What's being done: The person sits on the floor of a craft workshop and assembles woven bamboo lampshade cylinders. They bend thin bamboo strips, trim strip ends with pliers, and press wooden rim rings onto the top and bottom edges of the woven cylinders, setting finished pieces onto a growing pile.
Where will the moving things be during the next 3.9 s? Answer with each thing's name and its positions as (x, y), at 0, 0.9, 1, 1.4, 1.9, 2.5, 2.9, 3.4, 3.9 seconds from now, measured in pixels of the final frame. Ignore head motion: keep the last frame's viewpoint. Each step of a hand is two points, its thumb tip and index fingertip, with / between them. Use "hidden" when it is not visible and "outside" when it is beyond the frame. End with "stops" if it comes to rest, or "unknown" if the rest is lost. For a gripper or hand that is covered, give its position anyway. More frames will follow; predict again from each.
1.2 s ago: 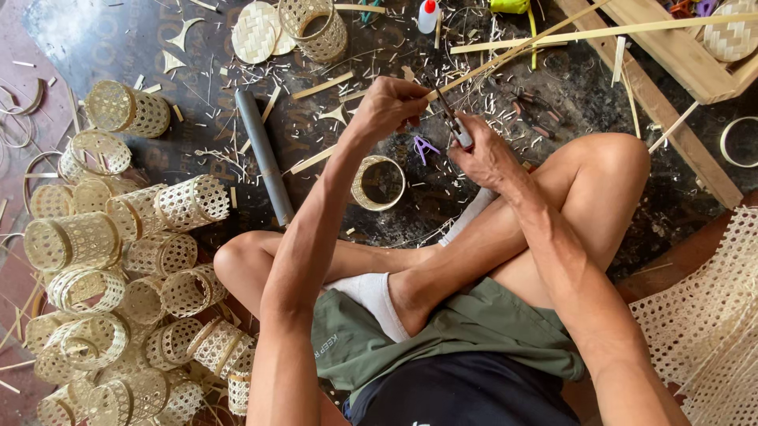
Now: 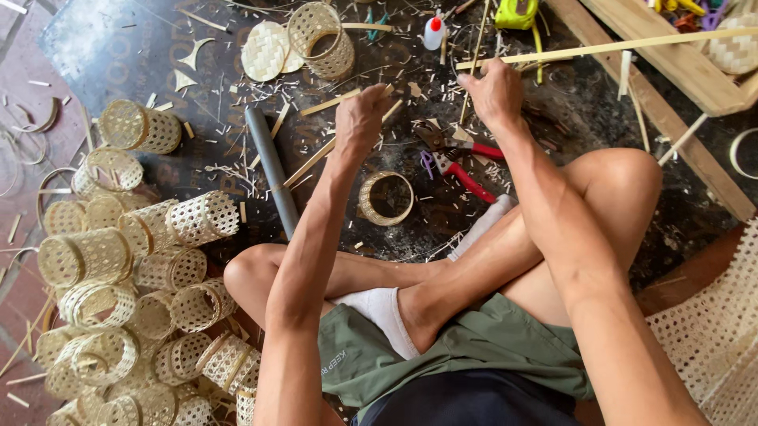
red-handled pliers: (456, 160) (456, 160) (456, 160) (456, 160) (452, 154) (475, 129) (467, 131) (456, 135) (454, 137)
long thin bamboo strip: (476, 59) (379, 82) (375, 85) (379, 78) (376, 67) (444, 83) (452, 91) (446, 98) (412, 116)
short flat bamboo strip: (332, 147) (368, 100) (366, 103) (372, 114) (363, 97) (334, 114) (390, 129) (381, 132) (376, 140)
left hand: (389, 87)/(388, 89) (360, 79)/(361, 55) (360, 87)/(358, 62) (371, 90)/(375, 72) (389, 17)/(406, 23) (411, 76)/(411, 99) (433, 102)/(434, 106) (421, 113)/(428, 116) (416, 114)/(426, 114)
right hand: (468, 74)/(476, 82) (384, 133)/(384, 125) (382, 144)/(381, 132) (387, 145)/(386, 132) (463, 159)/(470, 130) (459, 150)/(468, 143) (452, 155)/(458, 132) (449, 165)/(450, 144) (447, 159)/(456, 148)

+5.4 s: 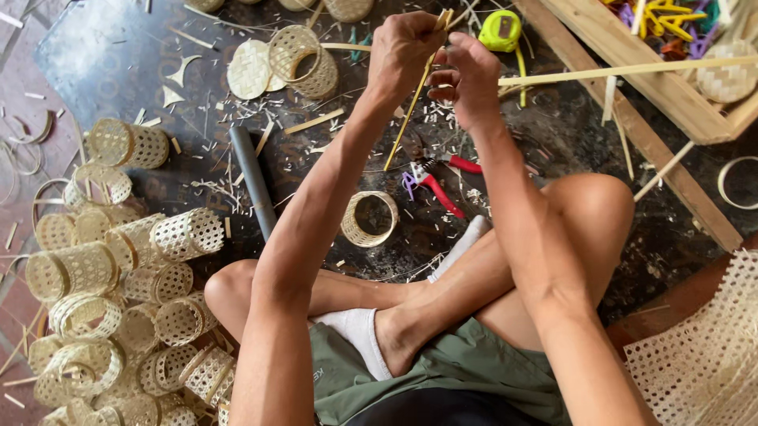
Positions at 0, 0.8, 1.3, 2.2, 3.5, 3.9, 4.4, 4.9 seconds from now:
grey plastic pipe: (252, 180) (252, 180) (252, 180) (252, 180) (323, 267) (327, 280) (320, 289) (347, 300)
long thin bamboo strip: (417, 92) (306, 120) (551, 64) (412, 165) (438, 260) (448, 317) (444, 318) (471, 312)
left hand: (447, 31)/(444, 31) (235, 74)/(240, 63) (327, 199)/(321, 187) (353, 205)/(350, 195) (322, 263)/(357, 263) (331, 284)/(364, 280) (327, 299)/(362, 288) (347, 291)/(380, 300)
right hand: (456, 49)/(447, 48) (405, 134)/(398, 135) (532, 102)/(531, 100) (421, 144)/(415, 148) (497, 256)/(495, 250) (544, 364)/(534, 327) (565, 351)/(553, 333) (537, 327)/(541, 312)

